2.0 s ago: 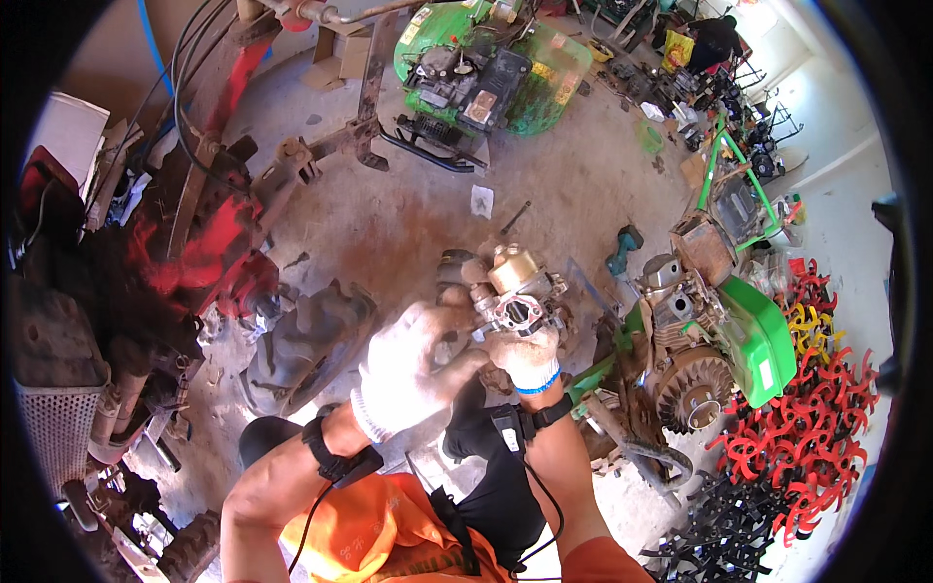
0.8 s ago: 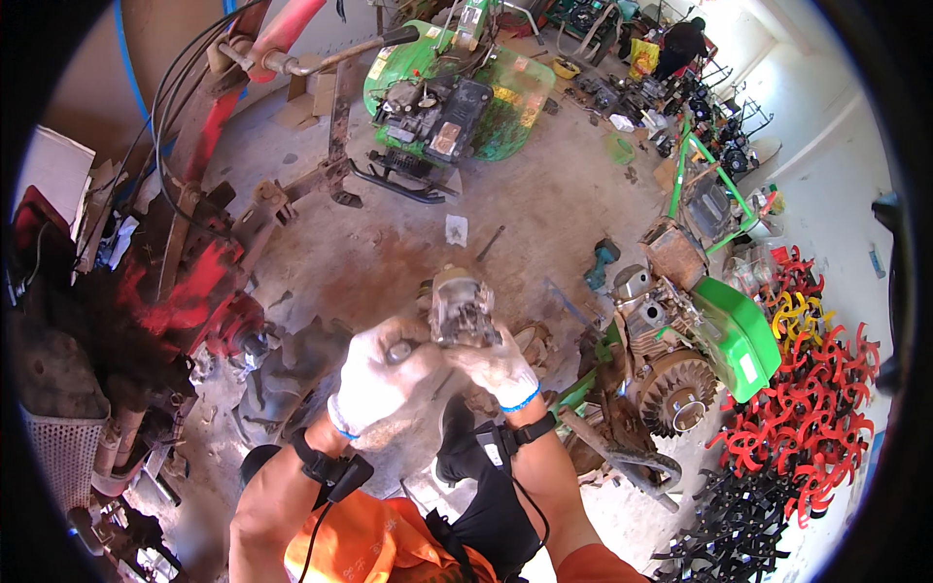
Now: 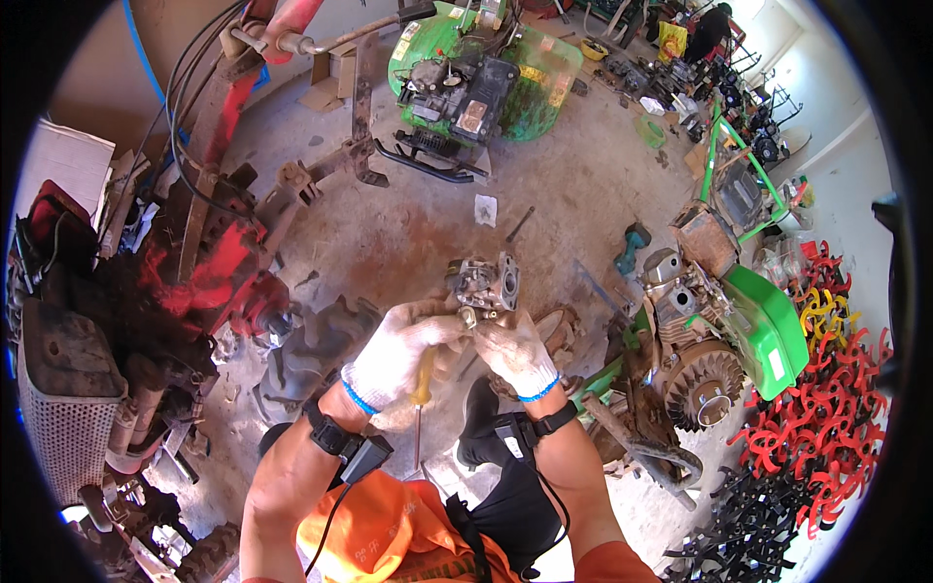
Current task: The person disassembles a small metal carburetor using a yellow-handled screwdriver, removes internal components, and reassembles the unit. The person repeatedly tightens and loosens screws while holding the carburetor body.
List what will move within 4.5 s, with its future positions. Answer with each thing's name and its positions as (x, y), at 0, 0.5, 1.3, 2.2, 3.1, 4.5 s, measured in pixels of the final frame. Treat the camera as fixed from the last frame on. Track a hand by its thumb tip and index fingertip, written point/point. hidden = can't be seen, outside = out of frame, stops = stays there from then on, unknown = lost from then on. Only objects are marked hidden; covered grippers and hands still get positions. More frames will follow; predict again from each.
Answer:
small metal carburetor: (484, 286) (504, 283) (546, 285) (545, 298) (528, 295) (516, 298)
yellow-handled screwdriver: (421, 391) (390, 365) hidden hidden hidden hidden
left hand: (456, 324)/(467, 320) (415, 293)/(418, 306) (378, 376)/(378, 377) (401, 386)/(393, 382) stops
right hand: (478, 325)/(466, 282) (512, 317)/(493, 285) (546, 319)/(533, 290) (543, 325)/(526, 307) (537, 323)/(520, 298) (512, 328)/(504, 306)

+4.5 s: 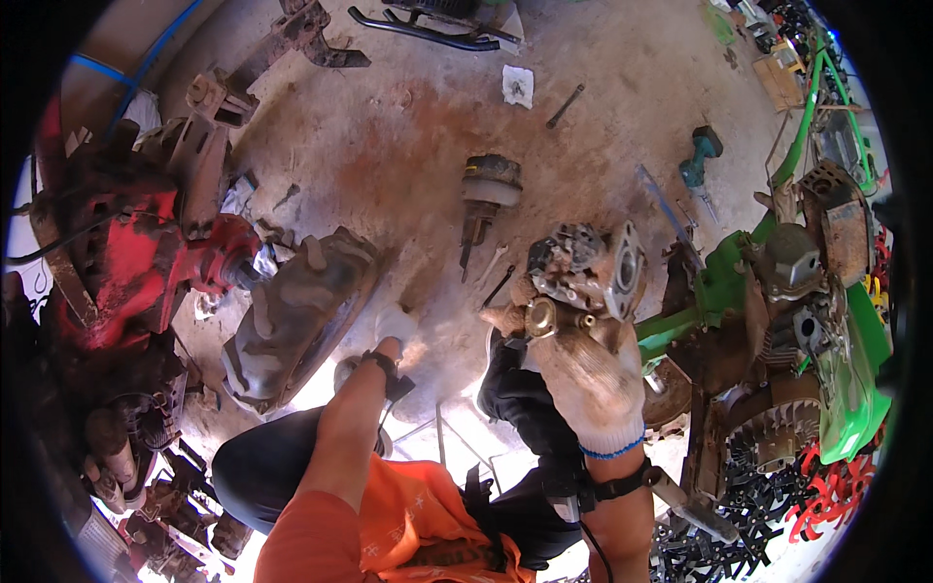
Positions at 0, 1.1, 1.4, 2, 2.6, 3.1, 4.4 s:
small metal carburetor: (583, 273) (468, 266) (465, 263) (469, 269) (474, 249) (462, 256) (438, 292)
left hand: (417, 310)/(406, 311) (368, 322)/(382, 309) (371, 340)/(382, 315) (398, 366)/(401, 359) (400, 361)/(425, 342) (387, 378)/(391, 349) (362, 357)/(370, 344)
right hand: (574, 334)/(560, 279) (422, 343)/(442, 245) (414, 347)/(433, 244) (425, 358)/(454, 235) (436, 328)/(440, 247) (429, 340)/(433, 253) (409, 372)/(421, 255)

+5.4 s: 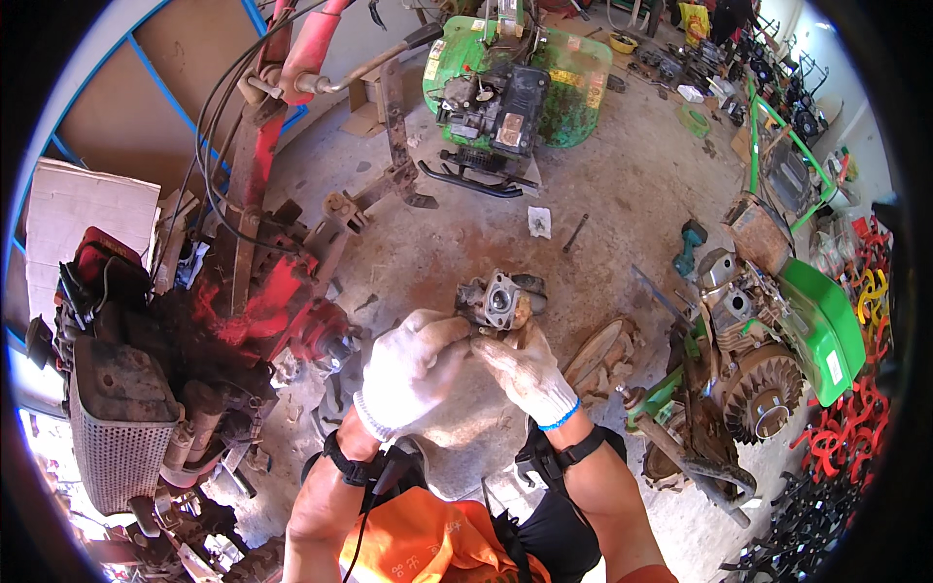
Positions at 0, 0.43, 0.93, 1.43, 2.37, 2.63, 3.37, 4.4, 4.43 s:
small metal carburetor: (496, 303) (493, 306) (489, 315) (495, 317) (488, 318) (489, 323) (479, 315) stops
left hand: (462, 347)/(467, 329) (462, 358)/(464, 340) (453, 359)/(453, 345) (456, 359)/(455, 341) (450, 362)/(447, 354) (451, 364)/(445, 355) (451, 377)/(462, 359) (448, 371)/(449, 362) (448, 371)/(448, 361)
right hand: (475, 346)/(479, 301) (482, 345)/(479, 305) (479, 352)/(477, 308) (479, 357)/(478, 303) (475, 364)/(476, 310) (474, 367)/(474, 314) (474, 360)/(473, 315) (474, 355)/(467, 325) (474, 356)/(467, 326)

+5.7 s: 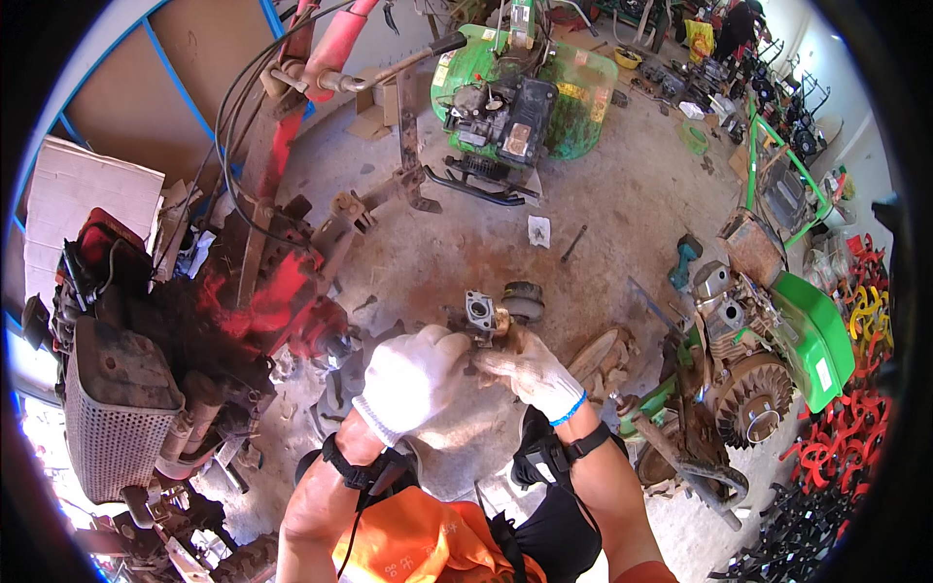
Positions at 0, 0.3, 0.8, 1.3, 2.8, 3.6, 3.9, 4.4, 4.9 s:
small metal carburetor: (480, 318) (477, 322) (485, 315) (490, 321) (515, 309) stops
left hand: (460, 362)/(461, 346) (455, 367)/(458, 355) (459, 361)/(463, 345) (469, 372)/(473, 351) (204, 268)/(219, 236) (198, 278)/(216, 238) stops
right hand: (479, 357)/(470, 330) (476, 359)/(469, 326) (477, 353)/(468, 316) (483, 357)/(472, 320) (522, 340)/(493, 310) (517, 335)/(496, 307) (514, 332)/(499, 306) (514, 341)/(496, 306) (512, 341)/(496, 308)

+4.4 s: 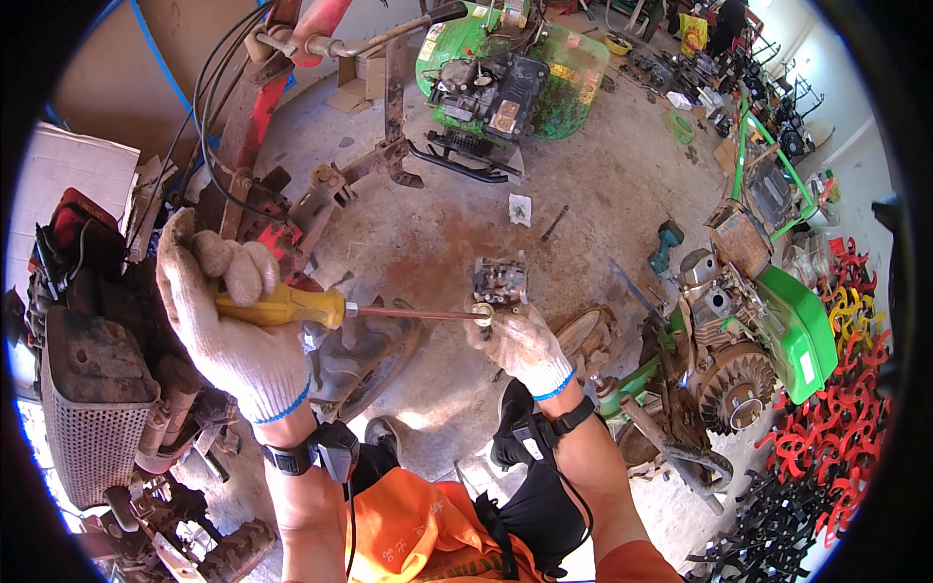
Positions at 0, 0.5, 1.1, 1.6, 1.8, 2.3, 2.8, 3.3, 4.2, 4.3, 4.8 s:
small metal carburetor: (499, 286) (497, 286) (498, 287) (501, 284) (503, 282) (510, 282) (536, 288) (563, 286) (563, 262) stops
yellow-handled screwdriver: (332, 309) (332, 309) (338, 311) (350, 278) (354, 271) (356, 281) (356, 283) (380, 283) (405, 276) stops
left hand: (167, 260)/(189, 214) (166, 262)/(186, 216) (173, 253)/(203, 194) (214, 262)/(229, 186) (207, 234)/(232, 181) (199, 264)/(240, 191) (228, 247)/(247, 199) (251, 239)/(279, 217) (290, 251)/(313, 231) (294, 239)/(311, 235) (312, 251)/(308, 229)
right hand: (501, 321)/(482, 284) (499, 321)/(482, 287) (496, 325)/(481, 286) (507, 317)/(486, 285) (512, 318)/(488, 284) (512, 318)/(494, 279) (509, 326)/(531, 256) (530, 310)/(548, 259) (565, 296)/(552, 260) (567, 292)/(552, 258) (571, 290)/(550, 260)

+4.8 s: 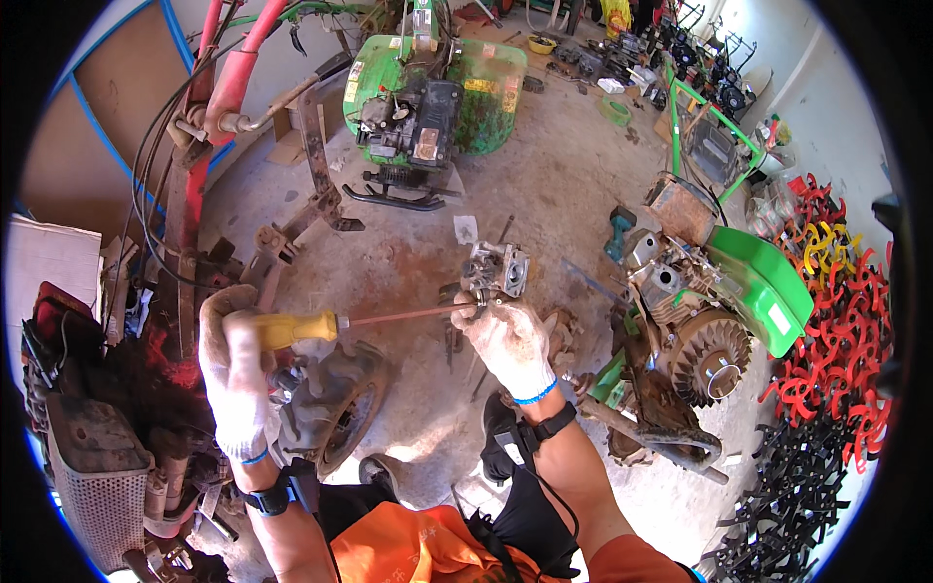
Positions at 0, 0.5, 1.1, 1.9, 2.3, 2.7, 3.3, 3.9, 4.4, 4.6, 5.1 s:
yellow-handled screwdriver: (338, 324) (343, 317) (346, 320) (353, 321) (354, 335) (348, 319) (348, 317) (351, 315) stops
left hand: (250, 317)/(246, 297) (253, 319)/(252, 299) (273, 347)/(247, 297) (261, 320)/(249, 280) (235, 328)/(250, 276) (255, 330)/(254, 296) (257, 321)/(258, 284) (248, 303)/(268, 299) (252, 309)/(284, 297) (279, 314)/(283, 301) (278, 316)/(282, 299)
right hand: (503, 304)/(477, 279) (504, 301)/(477, 269) (505, 300)/(473, 280) (515, 298)/(483, 287) (497, 303)/(472, 283) (503, 304)/(476, 283) (495, 305)/(469, 288) (482, 312)/(479, 306) (508, 299)/(489, 299) stops

